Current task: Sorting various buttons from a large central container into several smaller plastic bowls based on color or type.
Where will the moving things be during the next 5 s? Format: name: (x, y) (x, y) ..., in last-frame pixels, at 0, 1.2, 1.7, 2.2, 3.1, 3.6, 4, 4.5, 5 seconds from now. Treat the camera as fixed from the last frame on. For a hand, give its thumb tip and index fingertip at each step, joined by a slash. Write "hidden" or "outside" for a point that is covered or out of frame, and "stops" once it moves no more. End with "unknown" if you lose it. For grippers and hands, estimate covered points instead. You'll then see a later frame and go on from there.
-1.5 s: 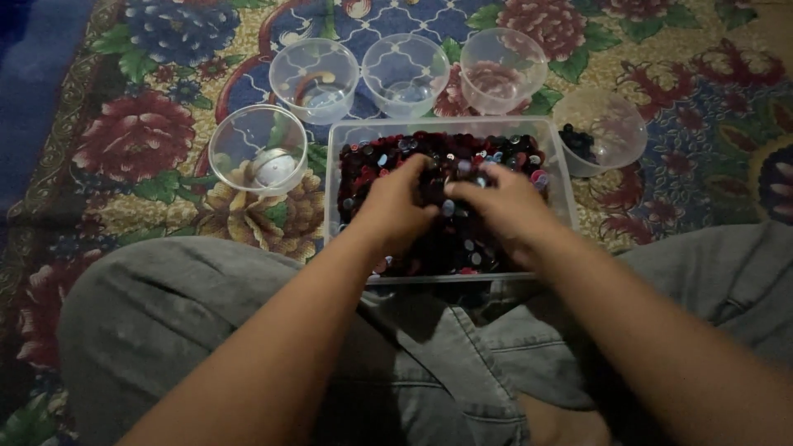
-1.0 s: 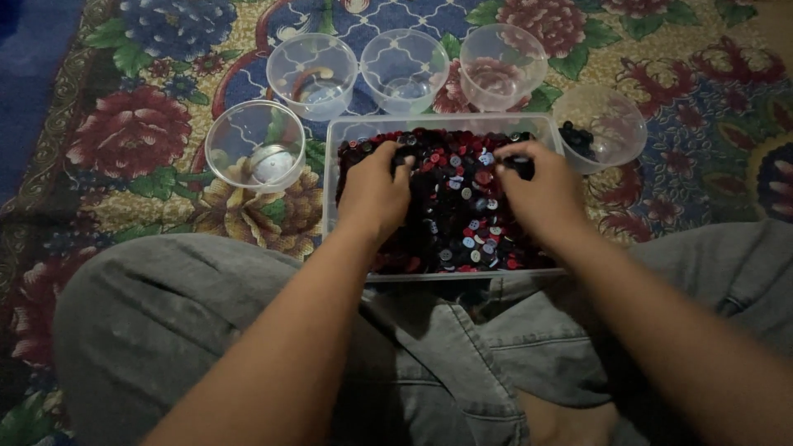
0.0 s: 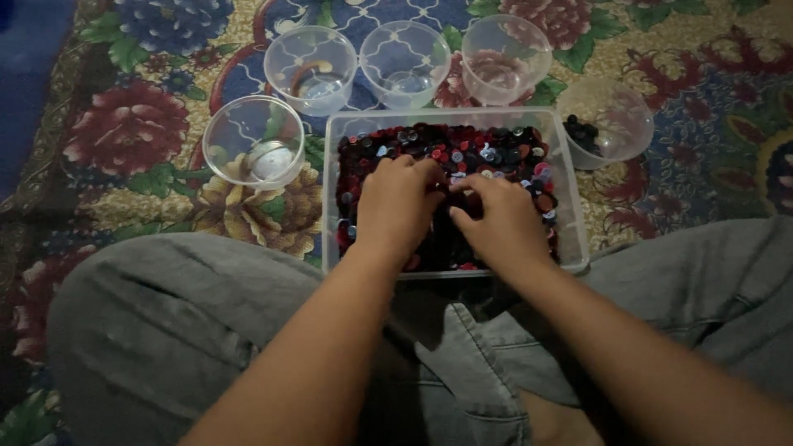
small dark button: hidden hidden hidden hidden (530, 189) (593, 152) hidden hidden hidden
left hand: (438, 200)/(438, 187) (542, 144)/(546, 154) (528, 151)/(519, 143) (425, 220)/(421, 210) (452, 192)/(455, 178) (465, 205)/(450, 201) (474, 204)/(469, 192) (528, 157)/(525, 163) (506, 163)/(501, 155)
right hand: (458, 213)/(454, 194) (556, 194)/(547, 205) (516, 192)/(510, 186) (467, 212)/(469, 201) (533, 199)/(528, 193) (599, 154)/(593, 163) (606, 144)/(604, 150) (504, 216)/(484, 210) (481, 240)/(486, 244)

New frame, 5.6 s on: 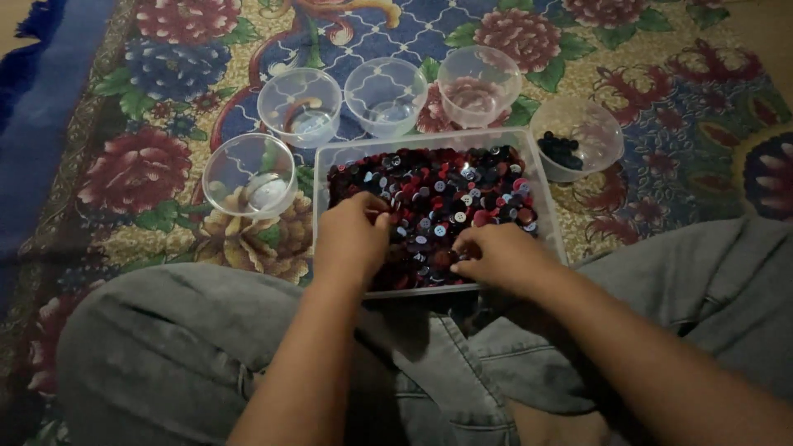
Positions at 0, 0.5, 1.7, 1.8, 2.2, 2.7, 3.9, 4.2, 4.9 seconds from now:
small dark button: hidden hidden hidden hidden hidden hidden (493, 207) (548, 164) hidden
left hand: (384, 222)/(386, 217) (416, 279)/(377, 246) (419, 224)/(410, 210) (425, 226)/(418, 207) (431, 216)/(427, 205) (421, 220)/(426, 214) (427, 222)/(425, 221) (419, 218)/(418, 219) (424, 222)/(424, 225)
right hand: (460, 272)/(462, 258) (454, 277)/(470, 259) (455, 222)/(456, 207) (445, 221)/(448, 205) (454, 216)/(456, 211) (473, 224)/(474, 220) (490, 207)/(478, 232) (543, 184)/(531, 183) (471, 231)/(481, 254)

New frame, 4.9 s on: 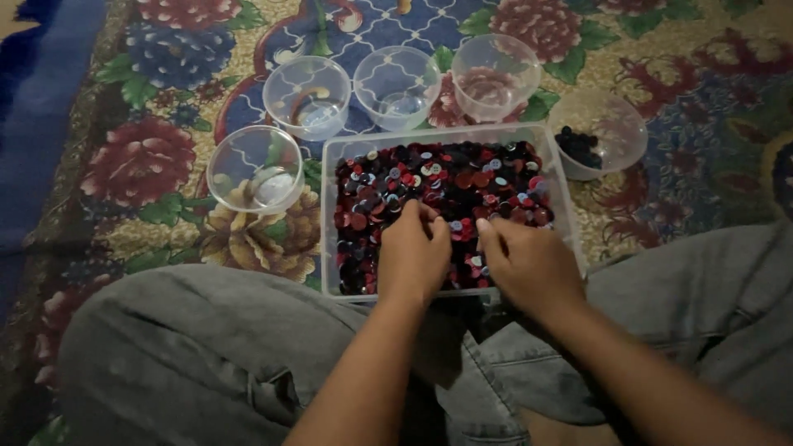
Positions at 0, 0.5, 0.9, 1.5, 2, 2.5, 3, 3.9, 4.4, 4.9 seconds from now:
small dark button: (437, 217) (550, 155) hidden hidden hidden hidden hidden hidden hidden hidden
small dark button: hidden hidden hidden hidden (436, 208) (432, 208) (422, 198) (414, 203) (404, 201) (414, 202)
left hand: (436, 221)/(436, 224) (545, 161)/(543, 164) (520, 170)/(513, 161) (434, 223)/(436, 218) (433, 214)/(437, 211) (428, 212)/(433, 212) (422, 205)/(424, 203) (407, 210)/(410, 210) (398, 208)/(394, 207) (408, 208)/(409, 206)
right hand: (485, 230)/(495, 255) (520, 255)/(525, 258) (483, 272)/(496, 266) (479, 251)/(481, 245) (481, 248)/(491, 247) (481, 251)/(491, 250) (503, 230)/(493, 232) (483, 232)/(479, 222) (466, 244)/(463, 235) (491, 219)/(491, 216)

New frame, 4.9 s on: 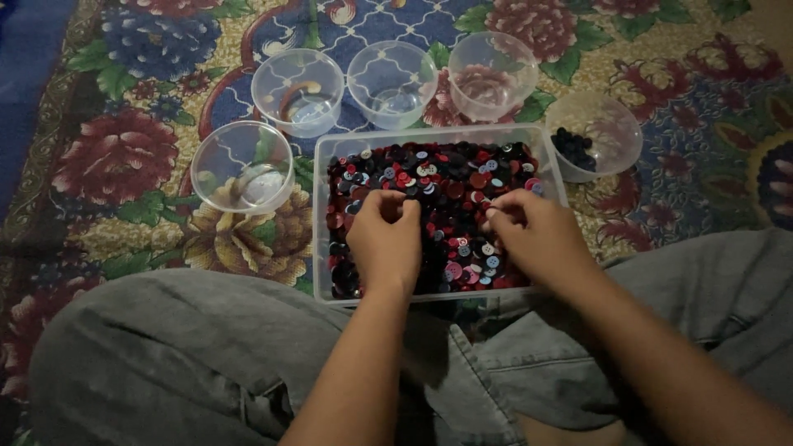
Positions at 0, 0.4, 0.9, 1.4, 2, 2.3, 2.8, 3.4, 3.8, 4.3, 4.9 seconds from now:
small dark button: (411, 199) (413, 198) (414, 205) (525, 175) (562, 145) hidden hidden hidden hidden hidden hidden
small dark button: (491, 208) (564, 143) hidden hidden hidden hidden hidden hidden hidden hidden hidden
left hand: (406, 206)/(406, 203) (410, 206)/(413, 203) (410, 211)/(411, 209) (511, 181)/(513, 192) (557, 152)/(549, 146) (433, 213)/(430, 196) (387, 223)/(385, 219) (408, 212)/(401, 213) (413, 208)/(409, 213) (408, 199)/(415, 212) (407, 205)/(407, 213)
right hand: (489, 217)/(489, 213) (572, 144)/(560, 156) (520, 194)/(504, 196) (502, 254)/(499, 244) (487, 241)/(487, 229) (485, 226)/(484, 232) (486, 233)/(487, 212) (472, 237)/(471, 233) (448, 237)/(447, 224) (459, 223)/(459, 217) (472, 216)/(471, 212)

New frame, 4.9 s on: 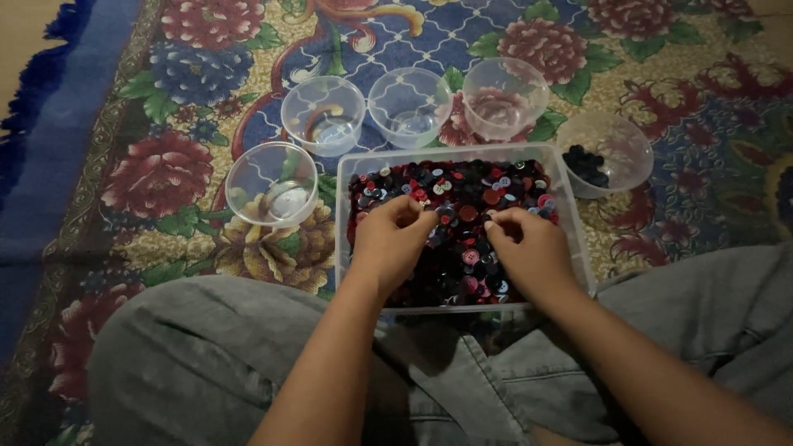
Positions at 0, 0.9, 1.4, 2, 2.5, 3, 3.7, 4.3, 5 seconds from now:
small dark button: (489, 219) (504, 223) (503, 219) (608, 165) hidden hidden hidden hidden hidden
small dark button: hidden (442, 232) (437, 234) (434, 239) (430, 239) (450, 218) hidden hidden hidden
left hand: (429, 217)/(429, 225) (435, 238)/(437, 242) (433, 244)/(430, 236) (429, 244)/(423, 245) (426, 246)/(427, 240) (448, 226)/(448, 220) (596, 154)/(584, 157) (430, 239)/(431, 230) (431, 222)/(430, 222)
right hand: (492, 228)/(491, 225) (505, 231)/(503, 230) (510, 229)/(502, 224) (609, 177)/(608, 164) (530, 223)/(514, 195) (495, 236)/(481, 209) (487, 247)/(493, 213) (492, 234)/(496, 226) (476, 241)/(481, 229)

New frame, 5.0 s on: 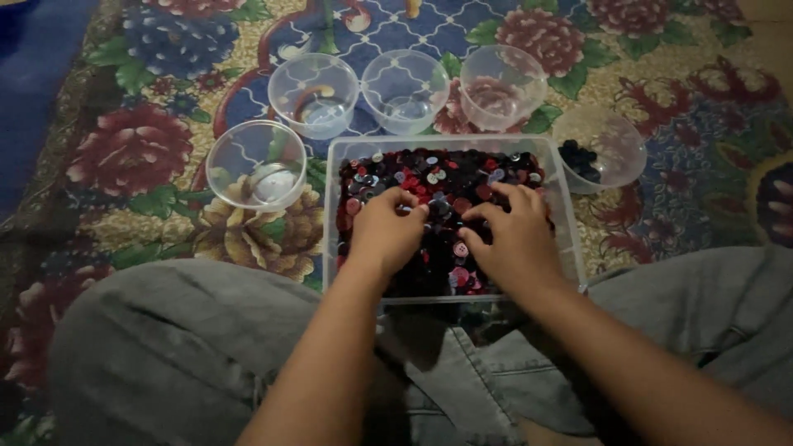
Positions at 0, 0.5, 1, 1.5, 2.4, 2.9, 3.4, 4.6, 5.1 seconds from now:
left hand: (423, 210)/(421, 211) (380, 191)/(369, 188) (448, 266)/(395, 231) (470, 255)/(427, 204) (426, 218)/(418, 213) (426, 203)/(434, 181) (436, 206)/(434, 203) (422, 207)/(419, 209) (419, 215)/(418, 216)
right hand: (467, 231)/(472, 219) (507, 222)/(504, 214) (479, 254)/(497, 236) (462, 211)/(467, 217) (488, 223)/(482, 202) (459, 218)/(461, 203) (464, 232)/(471, 225) (469, 239)/(481, 236) (475, 236)/(483, 233)

